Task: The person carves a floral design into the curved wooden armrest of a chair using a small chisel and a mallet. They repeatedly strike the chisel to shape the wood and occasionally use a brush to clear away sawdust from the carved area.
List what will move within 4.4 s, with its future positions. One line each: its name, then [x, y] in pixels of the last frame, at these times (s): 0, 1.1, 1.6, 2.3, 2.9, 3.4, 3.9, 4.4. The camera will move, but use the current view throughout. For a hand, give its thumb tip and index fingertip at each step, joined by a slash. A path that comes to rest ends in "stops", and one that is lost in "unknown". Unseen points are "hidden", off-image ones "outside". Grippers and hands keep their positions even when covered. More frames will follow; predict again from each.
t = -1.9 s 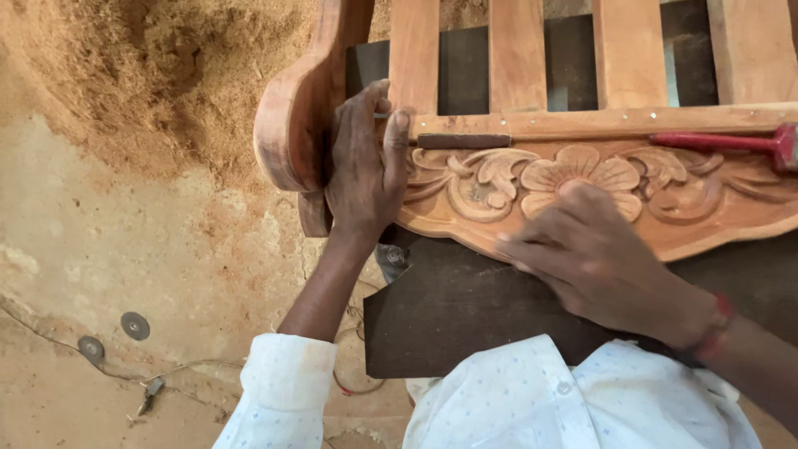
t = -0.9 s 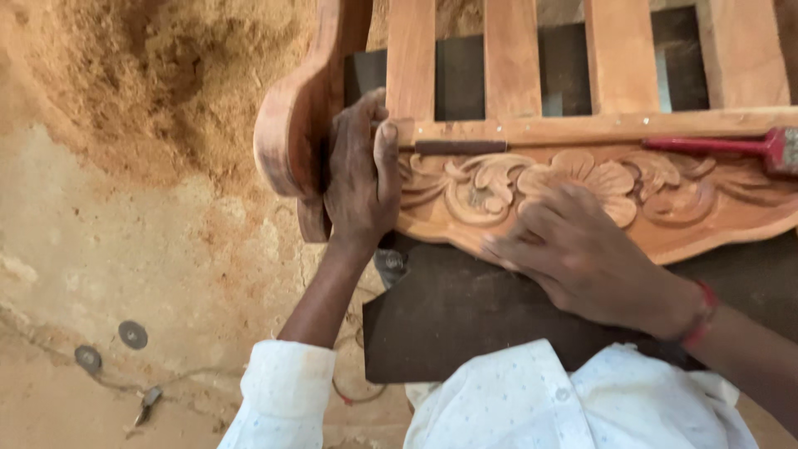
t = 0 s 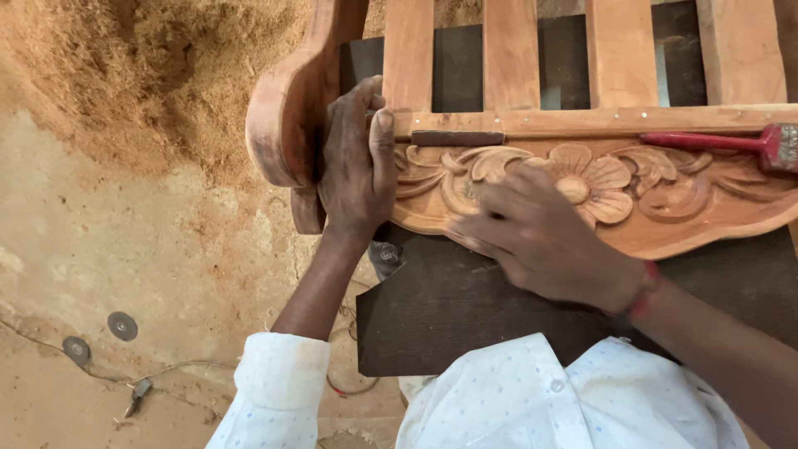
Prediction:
left hand: [381, 114]/[374, 81] [319, 166]/[265, 132] [258, 150]/[248, 108] [253, 153]/[247, 106] [263, 158]/[251, 112] [256, 153]/[247, 105] [258, 155]/[254, 114] [260, 159]/[253, 114]
right hand: [475, 241]/[456, 228] [440, 239]/[422, 222] [432, 231]/[408, 217] [418, 222]/[392, 213] [401, 220]/[368, 211] [363, 212]/[354, 198] [382, 220]/[364, 197] [390, 229]/[369, 211]

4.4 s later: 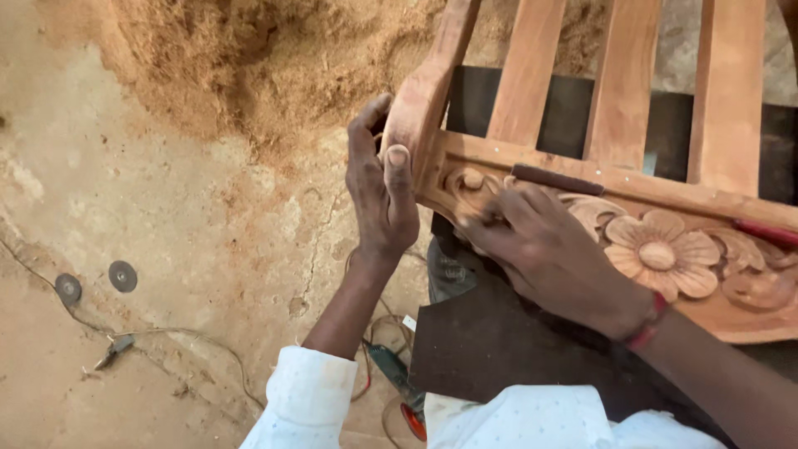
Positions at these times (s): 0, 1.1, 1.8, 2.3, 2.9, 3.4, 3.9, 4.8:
right hand: [480, 250]/[461, 227] [490, 248]/[466, 229] [452, 223]/[446, 212] [444, 211]/[426, 210] [468, 159]/[455, 143] [451, 221]/[442, 204] [462, 169]/[442, 157] [475, 176]/[462, 152]

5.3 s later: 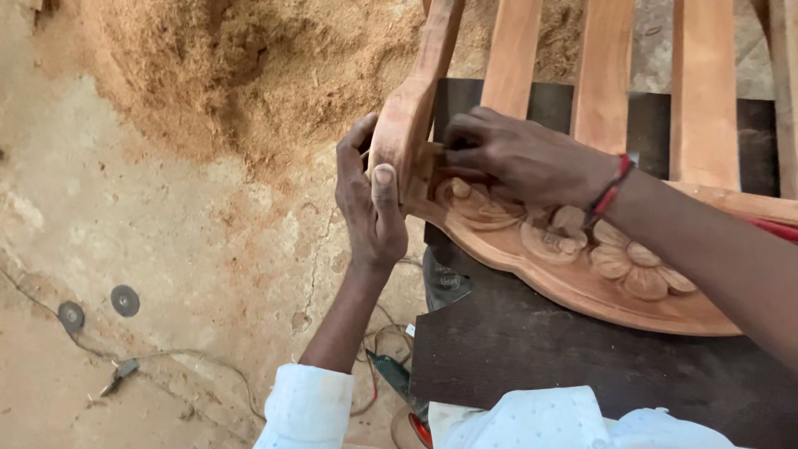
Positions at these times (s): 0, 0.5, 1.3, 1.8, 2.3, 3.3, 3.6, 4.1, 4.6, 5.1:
small piece of sandpaper: hidden hidden hidden hidden [441, 167] [433, 172] [457, 172] [498, 257] [459, 230] [457, 233]
left hand: [381, 168]/[370, 118] [388, 170]/[377, 120] [388, 171]/[375, 124] [393, 169]/[379, 119] stops
right hand: [476, 176]/[443, 165] [470, 192]/[444, 165] [470, 182]/[446, 159] [451, 210]/[446, 180] [447, 178]/[455, 172] [445, 181]/[448, 174] [476, 183]/[473, 177] [507, 264]/[500, 255] [479, 255]/[462, 234] [509, 276]/[486, 258]

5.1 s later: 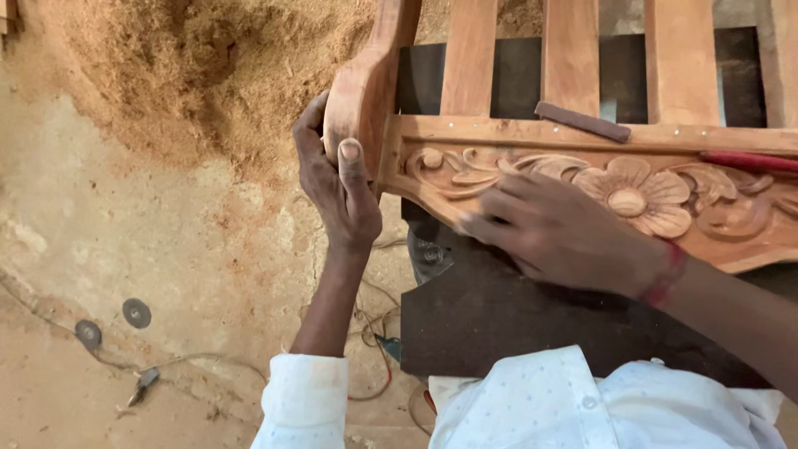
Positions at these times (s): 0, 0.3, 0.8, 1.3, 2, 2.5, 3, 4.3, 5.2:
small piece of sandpaper: [434, 202] [433, 204] hidden hidden [528, 235] [492, 210] hidden hidden hidden
left hand: [348, 144]/[327, 96] [348, 143]/[326, 96] [353, 145]/[324, 99] [359, 152]/[298, 101] [399, 159]/[352, 137] [456, 121]/[435, 71] [452, 122]/[431, 67] [444, 129]/[432, 78] [442, 130]/[435, 80]
right hand: [490, 238]/[463, 223] [465, 220]/[440, 207] [491, 227]/[464, 216] [549, 244]/[511, 231] [533, 244]/[532, 228] [500, 220]/[521, 213] [521, 236]/[535, 230] [509, 226]/[531, 218] [528, 244]/[552, 226]

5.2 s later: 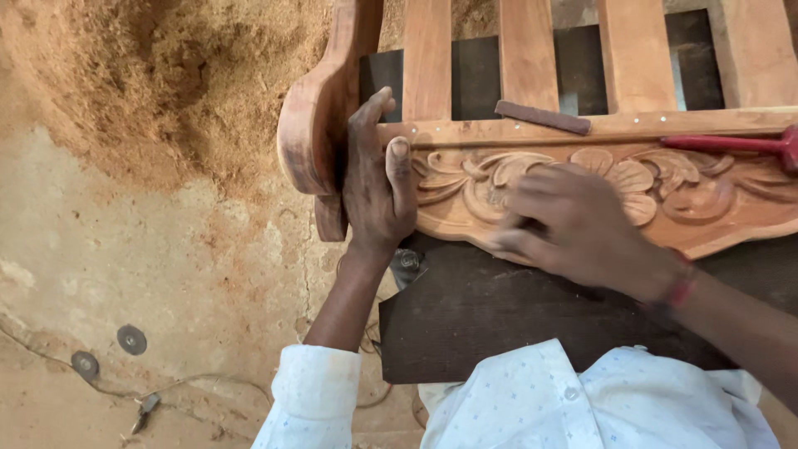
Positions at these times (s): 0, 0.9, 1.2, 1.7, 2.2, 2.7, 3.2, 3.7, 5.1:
small piece of sandpaper: hidden hidden [467, 233] [466, 216] [464, 196] [463, 174] [436, 176] [382, 193] [480, 223]
left hand: [395, 141]/[385, 94] [398, 143]/[384, 98] [394, 139]/[383, 94] [398, 136]/[383, 96] [395, 137]/[380, 96] [394, 144]/[380, 112] [444, 183]/[444, 161] [382, 198]/[367, 191] [453, 260]/[476, 224]
right hand: [495, 243]/[517, 223] [518, 255]/[534, 230] [466, 235]/[489, 219] [473, 235]/[499, 218] [499, 243]/[513, 227] [463, 184]/[477, 181] [457, 170]/[452, 181] [514, 142]/[511, 150] [511, 143]/[515, 147]

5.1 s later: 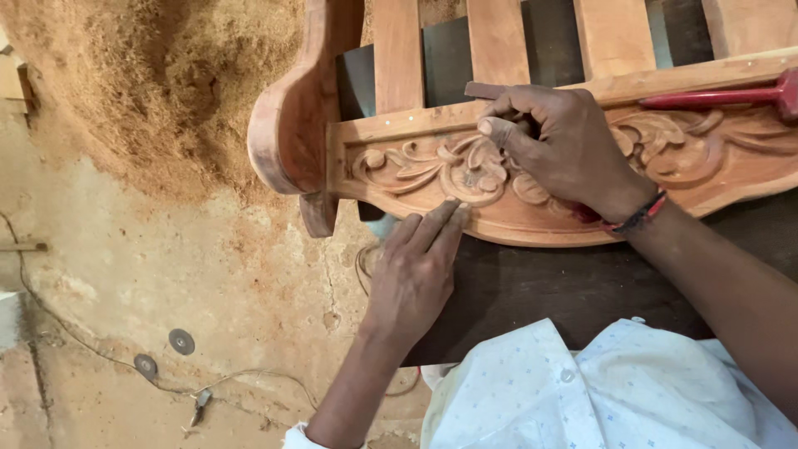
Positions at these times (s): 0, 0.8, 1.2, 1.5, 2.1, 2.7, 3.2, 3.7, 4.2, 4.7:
left hand: [439, 245]/[458, 206] [419, 245]/[464, 209] [423, 252]/[460, 211] [417, 253]/[472, 210] [422, 257]/[476, 216] [418, 245]/[440, 206] [417, 275]/[478, 220] [424, 284]/[491, 233] [416, 240]/[437, 202] [410, 251]/[456, 211]
right hand: [480, 121]/[486, 124] [470, 114]/[467, 100] [474, 107]/[466, 84] [478, 99]/[466, 88] [480, 99]/[468, 91] [490, 97]/[474, 100] [485, 94]/[472, 100] [486, 96]/[470, 100] [491, 100]/[475, 100] [488, 92]/[475, 104]

